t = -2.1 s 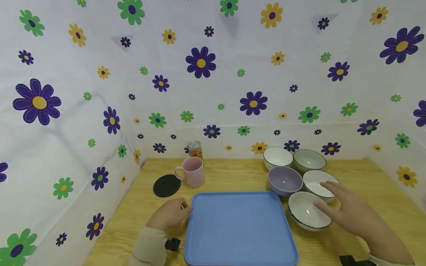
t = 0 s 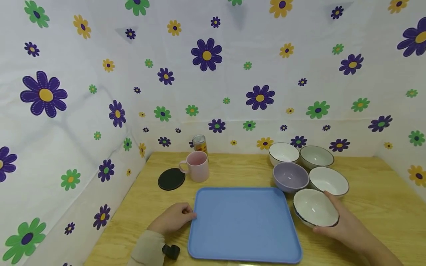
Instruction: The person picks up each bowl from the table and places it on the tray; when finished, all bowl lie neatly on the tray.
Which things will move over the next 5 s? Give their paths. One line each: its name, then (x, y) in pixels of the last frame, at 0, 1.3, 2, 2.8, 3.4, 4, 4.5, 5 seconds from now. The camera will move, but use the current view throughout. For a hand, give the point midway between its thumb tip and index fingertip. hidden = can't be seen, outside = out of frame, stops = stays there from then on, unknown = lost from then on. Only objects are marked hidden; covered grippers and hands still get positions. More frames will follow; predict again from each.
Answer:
white bowl with blue patterned rim: (315, 209) (255, 199) (230, 198) (213, 196) (210, 193) stops
right hand: (316, 205) (258, 196) (233, 193) (216, 191) (213, 189) (222, 187) (252, 172) (292, 170)

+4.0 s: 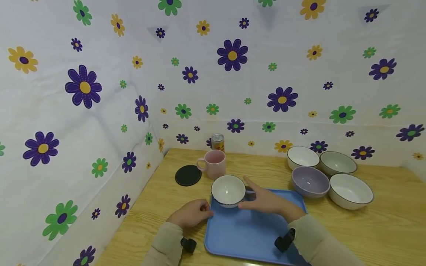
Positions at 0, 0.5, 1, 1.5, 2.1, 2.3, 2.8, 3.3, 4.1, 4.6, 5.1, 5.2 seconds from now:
white bowl with thin dark rim: (351, 191) (351, 191) (351, 191) (351, 191) (349, 189) (349, 189) (349, 189) (352, 187) (343, 171) (322, 176) (303, 183) (298, 185)
right hand: (240, 186) (272, 174) (314, 173) (346, 171) (352, 180) (352, 183) (351, 184) (354, 183) (338, 169) (323, 173) (302, 179) (298, 181)

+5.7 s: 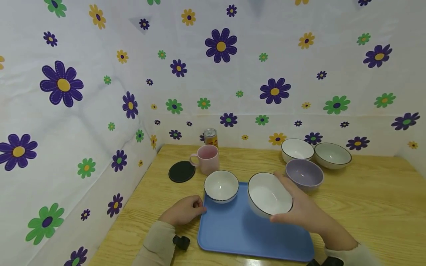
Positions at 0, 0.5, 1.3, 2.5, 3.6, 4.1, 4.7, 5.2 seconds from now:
white bowl with thin dark rim: (270, 195) (251, 214) (233, 222) (221, 226) stops
right hand: (271, 191) (253, 208) (236, 216) (224, 219) (252, 192) (287, 169) (304, 162) (304, 169)

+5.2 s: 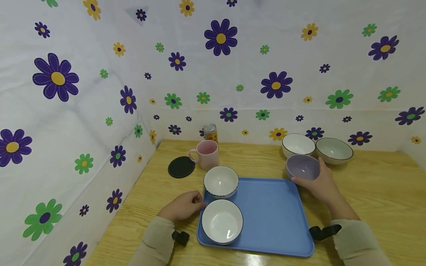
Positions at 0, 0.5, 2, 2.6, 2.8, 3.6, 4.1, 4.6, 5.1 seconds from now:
purple bowl: (303, 168) (303, 169) (286, 176) (278, 184) (277, 185) (267, 187) (262, 187) (258, 188) (255, 189)
right hand: (304, 165) (305, 166) (288, 172) (280, 180) (279, 180) (270, 184) (266, 183) (262, 184) (259, 185)

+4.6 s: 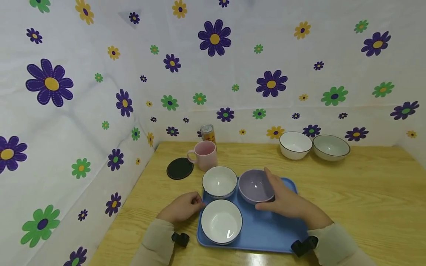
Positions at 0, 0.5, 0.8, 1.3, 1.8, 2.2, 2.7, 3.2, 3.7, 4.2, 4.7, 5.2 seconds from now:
gray-green bowl with dark rim: (331, 148) (331, 148) (331, 148) (331, 148) (331, 148) (331, 148) (331, 147) (330, 147) (330, 147) (330, 153) (327, 165) (325, 176)
right hand: (260, 183) (257, 184) (255, 185) (267, 174) (296, 160) (326, 153) (333, 146) (333, 145) (333, 144) (332, 152) (328, 164) (327, 174)

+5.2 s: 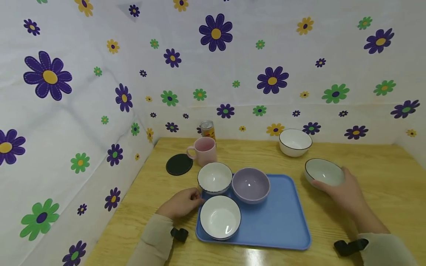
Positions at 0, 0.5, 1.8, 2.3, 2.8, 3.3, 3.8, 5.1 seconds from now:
gray-green bowl with dark rim: (324, 174) (321, 178) (291, 209) (286, 214) (279, 219) (272, 221) (265, 223) (256, 225)
right hand: (327, 172) (324, 175) (293, 201) (288, 206) (282, 211) (274, 213) (267, 216) (266, 205)

